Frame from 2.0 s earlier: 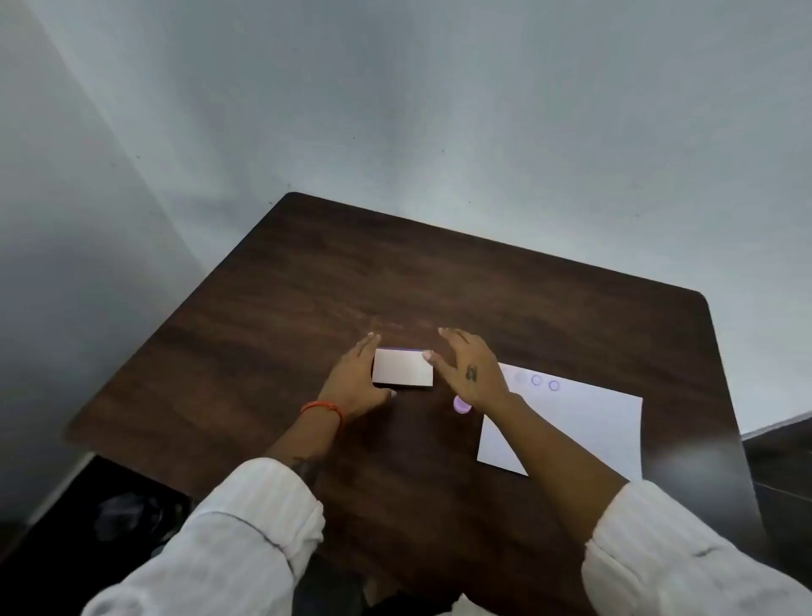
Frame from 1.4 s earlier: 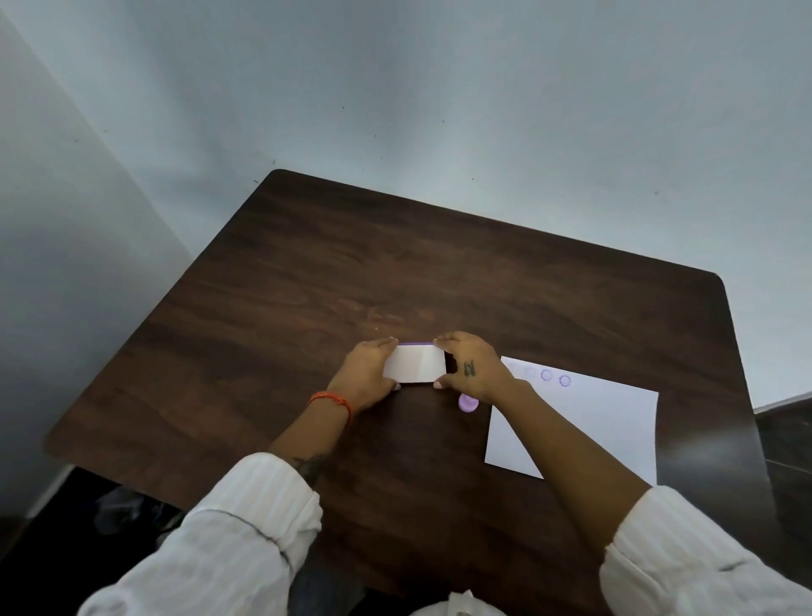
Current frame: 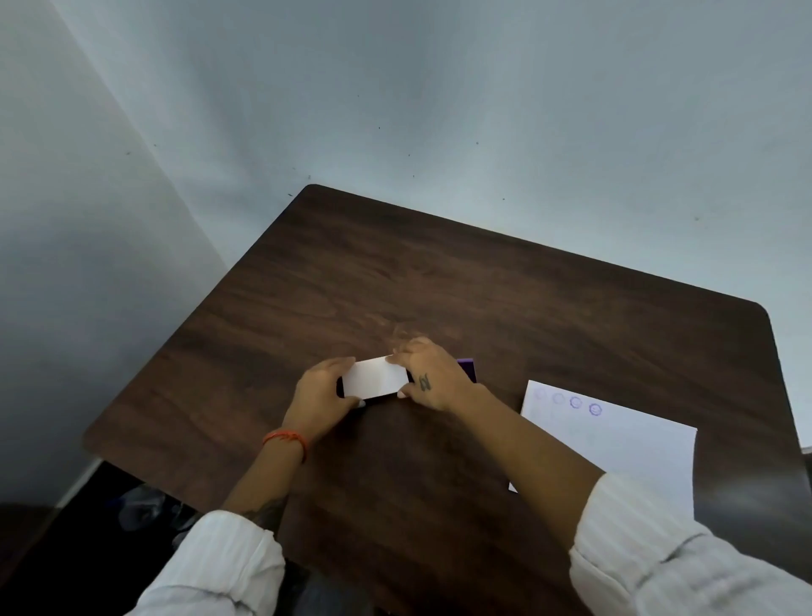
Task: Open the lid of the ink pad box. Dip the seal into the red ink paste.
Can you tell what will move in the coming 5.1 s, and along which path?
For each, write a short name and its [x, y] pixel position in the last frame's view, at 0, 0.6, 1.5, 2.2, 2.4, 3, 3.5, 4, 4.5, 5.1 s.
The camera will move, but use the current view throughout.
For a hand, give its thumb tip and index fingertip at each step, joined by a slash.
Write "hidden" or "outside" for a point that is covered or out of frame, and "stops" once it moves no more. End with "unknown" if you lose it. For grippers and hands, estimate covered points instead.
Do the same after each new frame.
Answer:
pink seal stamp: [493, 426] [493, 426] [498, 417] [511, 415] [510, 415] [508, 417] [526, 410] [527, 406] [508, 394] [485, 381]
round pink stamp cap: hidden hidden hidden [499, 416] [499, 416] [496, 416] [487, 425] stops
left hand: [362, 401]/[350, 355] [404, 389]/[400, 333] [495, 426]/[496, 408] [507, 420]/[504, 402] [511, 419]/[508, 405] [504, 424]/[504, 400] [492, 432]/[495, 414] [480, 427]/[478, 400] [435, 404]/[427, 364] [438, 402]/[422, 353]
right hand: [399, 391]/[389, 351] [421, 362]/[423, 323] [493, 413]/[494, 417] [505, 411]/[509, 401] [508, 407]/[510, 403] [506, 413]/[506, 402] [530, 412]/[525, 400] [532, 414]/[528, 397] [512, 398]/[506, 380] [489, 384]/[482, 369]

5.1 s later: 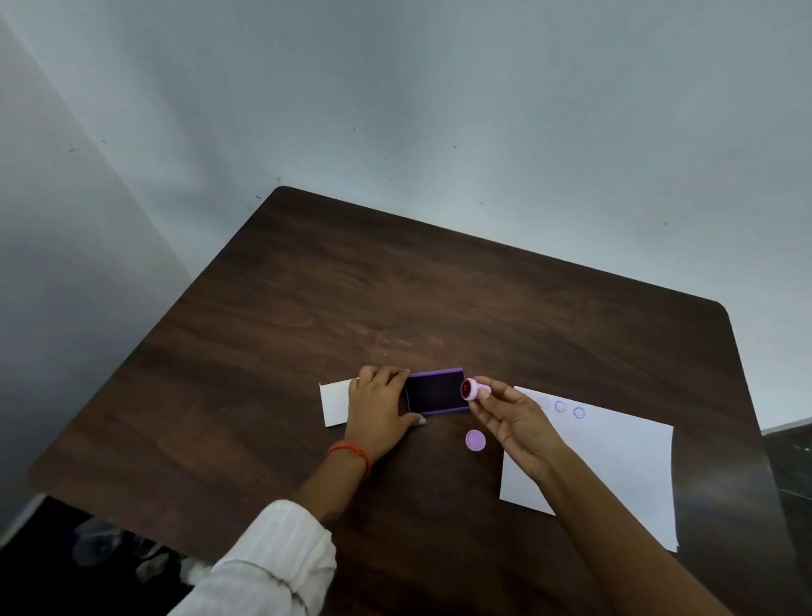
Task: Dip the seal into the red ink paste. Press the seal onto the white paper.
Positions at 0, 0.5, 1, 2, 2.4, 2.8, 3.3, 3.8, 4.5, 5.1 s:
pink seal stamp: [473, 390] [426, 392] [425, 394] [433, 381] [420, 394] [449, 381] [441, 391] [513, 380] [641, 441] [620, 410]
left hand: [425, 413]/[406, 362] [422, 413]/[407, 365] [427, 413]/[411, 364] [425, 414]/[412, 366] [424, 411]/[412, 363] [425, 413]/[412, 361] [424, 413]/[413, 360] [437, 409]/[421, 356] [562, 458]/[555, 393] [560, 463]/[544, 394]
right hand: [477, 393]/[470, 378] [429, 397]/[422, 381] [426, 402]/[418, 379] [439, 378]/[433, 379] [422, 408]/[415, 377] [455, 380]/[449, 376] [442, 398]/[437, 375] [516, 382]/[511, 373] [649, 447]/[631, 435] [617, 409]/[618, 403]

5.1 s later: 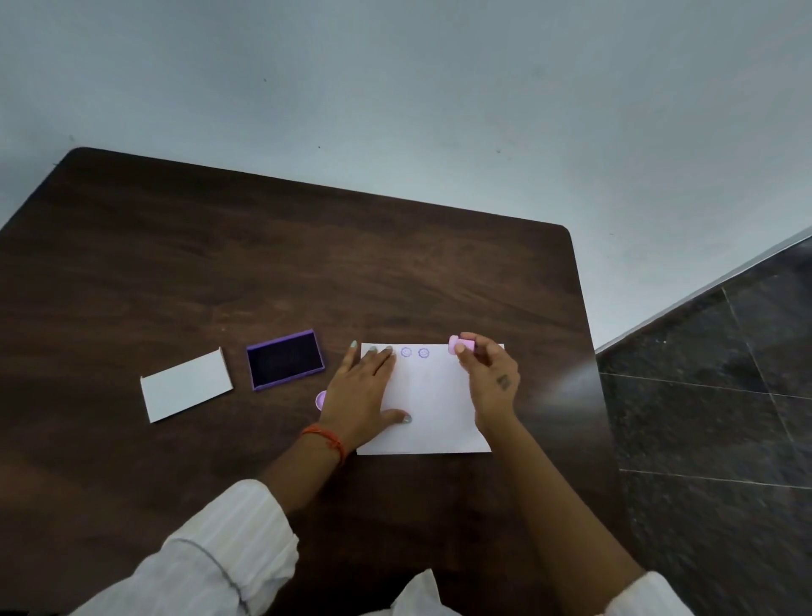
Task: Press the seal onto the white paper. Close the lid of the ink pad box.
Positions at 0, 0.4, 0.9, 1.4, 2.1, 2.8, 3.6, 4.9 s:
pink seal stamp: [461, 344] [449, 350] [440, 353] [440, 355] [484, 331] [387, 395] [343, 387] [330, 403]
left hand: [412, 405]/[395, 342] [413, 403]/[394, 341] [413, 403]/[394, 340] [412, 403]/[393, 341] [411, 403]/[391, 343] [330, 421]/[317, 377] [327, 405]/[326, 378] [326, 416]/[325, 391]
right hand: [457, 343]/[460, 338] [445, 346]/[446, 342] [437, 356]/[441, 344] [437, 357]/[440, 342] [484, 332]/[478, 331] [385, 396]/[377, 395] [333, 381]/[338, 375] [329, 397]/[331, 392]

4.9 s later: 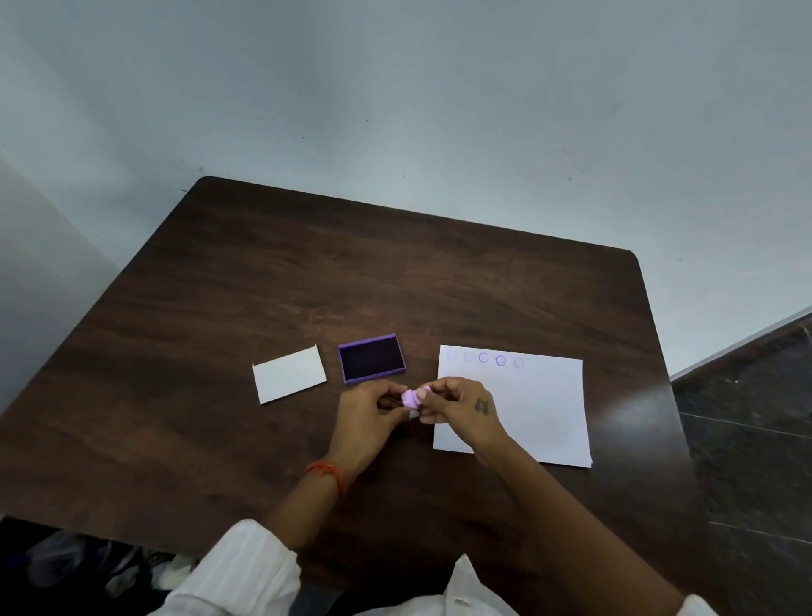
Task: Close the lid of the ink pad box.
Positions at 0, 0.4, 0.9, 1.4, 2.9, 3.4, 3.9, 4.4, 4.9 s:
white ink pad lid: [289, 375] [289, 375] [289, 375] [289, 375] [301, 368] [368, 353] [376, 363] stops
left hand: [413, 409]/[411, 386] [417, 411]/[417, 393] [415, 410]/[413, 391] [404, 403]/[398, 369] [296, 386]/[279, 345] [359, 368]/[344, 324] [369, 380]/[352, 339] stops
right hand: [417, 391]/[416, 388] [415, 395]/[417, 392] [413, 391]/[416, 394] [402, 383]/[411, 388] [326, 376]/[311, 333] [387, 366]/[379, 322] [396, 375]/[387, 333] stops

